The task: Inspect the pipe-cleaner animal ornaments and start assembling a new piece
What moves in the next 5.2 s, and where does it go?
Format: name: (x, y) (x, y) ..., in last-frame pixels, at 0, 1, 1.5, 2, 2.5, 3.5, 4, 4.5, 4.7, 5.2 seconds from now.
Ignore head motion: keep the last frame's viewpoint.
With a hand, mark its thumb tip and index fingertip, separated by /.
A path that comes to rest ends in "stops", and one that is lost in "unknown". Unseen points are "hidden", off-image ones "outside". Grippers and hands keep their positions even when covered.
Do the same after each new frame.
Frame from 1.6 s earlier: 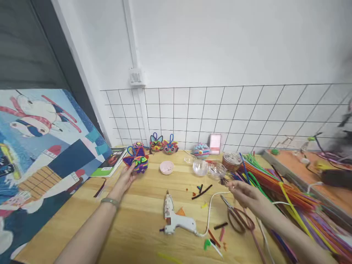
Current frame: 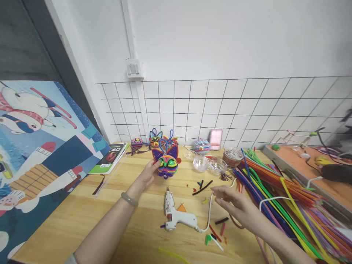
purple-eared pipe-cleaner animal ornament with green eyes: (167, 164) (192, 182) (195, 182) (196, 182) (189, 178) (151, 157) (157, 152) (166, 149) stops
left hand: (161, 161)/(166, 158) (186, 179)/(190, 171) (187, 180)/(192, 172) (188, 181)/(192, 171) (182, 176)/(186, 169) (152, 157)/(151, 154) (158, 150)/(157, 147) (165, 149)/(165, 146) (165, 149)/(164, 145) (160, 171)/(159, 167)
right hand: (216, 200)/(211, 192) (210, 170)/(206, 166) (214, 169)/(213, 175) (208, 170)/(205, 174) (208, 172)/(204, 165) (239, 203)/(235, 211) (236, 210)/(231, 210) (226, 207)/(223, 208) (221, 205)/(219, 208) (214, 195)/(213, 197)

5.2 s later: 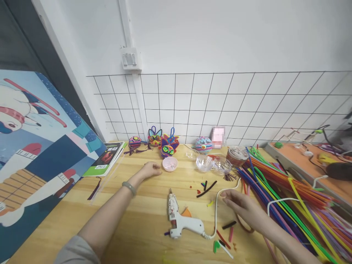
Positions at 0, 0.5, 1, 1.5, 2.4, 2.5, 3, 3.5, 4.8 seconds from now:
small pink bowl: (169, 164) (169, 164) (169, 164) (169, 164) (169, 164) (169, 164) (169, 164) (170, 163) (181, 167)
left hand: (161, 172)/(159, 167) (150, 172)/(148, 174) (167, 179)/(167, 180) (190, 187)/(192, 189) (165, 174)/(163, 175) (170, 173)/(170, 174) (166, 169)/(166, 169) (148, 169)/(148, 170) (160, 139)/(149, 135)
right hand: (222, 199)/(220, 200) (207, 188)/(203, 190) (204, 186)/(203, 189) (206, 184)/(205, 189) (193, 178)/(188, 175) (183, 174)/(180, 168) (172, 171)/(169, 160) (174, 166)/(175, 165) (228, 198)/(222, 193)

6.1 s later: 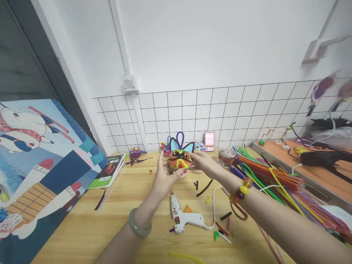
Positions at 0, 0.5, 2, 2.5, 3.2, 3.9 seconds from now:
pipe-cleaner animal ornament with light-blue, black-edged ears: (180, 158) (188, 162) (195, 157) (192, 152) (185, 157) (168, 165)
left hand: (183, 169)/(163, 152) (189, 174)/(170, 155) (161, 166)/(157, 169) (164, 170)/(162, 170) (166, 171)/(163, 170) (167, 171)/(167, 165)
right hand: (187, 153)/(186, 158) (194, 164)/(188, 160) (195, 163)/(192, 151) (194, 151)/(191, 151) (187, 150)/(183, 157) (169, 175)/(167, 156)

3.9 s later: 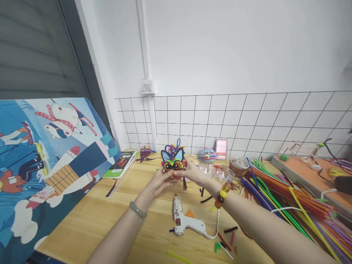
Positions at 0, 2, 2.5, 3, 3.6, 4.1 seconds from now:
pipe-cleaner animal ornament with light-blue, black-edged ears: (174, 164) (164, 150) stops
striped pipe-cleaner animal ornament with solid blue ears: (145, 152) (146, 149) (158, 148) (180, 150) (175, 166) (176, 171)
left hand: (173, 171)/(173, 165) (152, 148)/(144, 145) (164, 156)/(144, 143) unknown

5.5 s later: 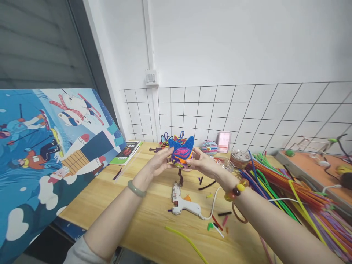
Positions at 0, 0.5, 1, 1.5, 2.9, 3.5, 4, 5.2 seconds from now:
left hand: (174, 149)/(179, 148) (177, 159)/(179, 149) (174, 157)/(177, 149) (174, 151)/(179, 152) (180, 162)/(178, 149) (164, 148)/(169, 149) (157, 152)/(155, 161) (181, 163)/(179, 152)
right hand: (187, 162)/(184, 150) (184, 159)/(181, 150) (185, 159)/(182, 150) (186, 152)/(182, 152) (181, 158)/(181, 151) (187, 149)/(184, 148) (189, 147)/(182, 150) (186, 148)/(179, 154)

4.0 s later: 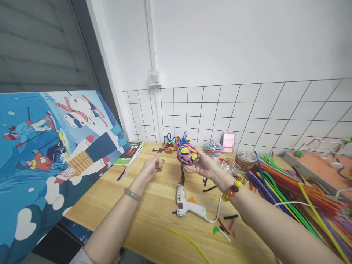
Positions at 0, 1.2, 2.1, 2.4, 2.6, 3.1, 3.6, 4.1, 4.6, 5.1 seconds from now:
striped pipe-cleaner animal ornament with solid blue ears: (187, 154) (185, 156) (175, 152) (174, 152) (173, 153) (173, 153) (163, 155) (144, 151) (143, 146) (153, 139)
left hand: (161, 153)/(159, 162) (185, 165)/(183, 153) (175, 162)/(172, 149) (174, 163)/(170, 150) (174, 165)/(170, 150) (171, 160)/(171, 151) (161, 162)/(159, 152) (142, 155)/(141, 149) (146, 147)/(141, 143) (157, 141)/(152, 137)
right hand: (193, 148)/(186, 151) (190, 149)/(183, 155) (181, 162)/(178, 151) (180, 163)/(177, 152) (179, 164)/(177, 153) (179, 160)/(177, 153) (174, 174)/(173, 160) (192, 189)/(188, 183) (202, 188)/(198, 185) (201, 179)/(199, 178)

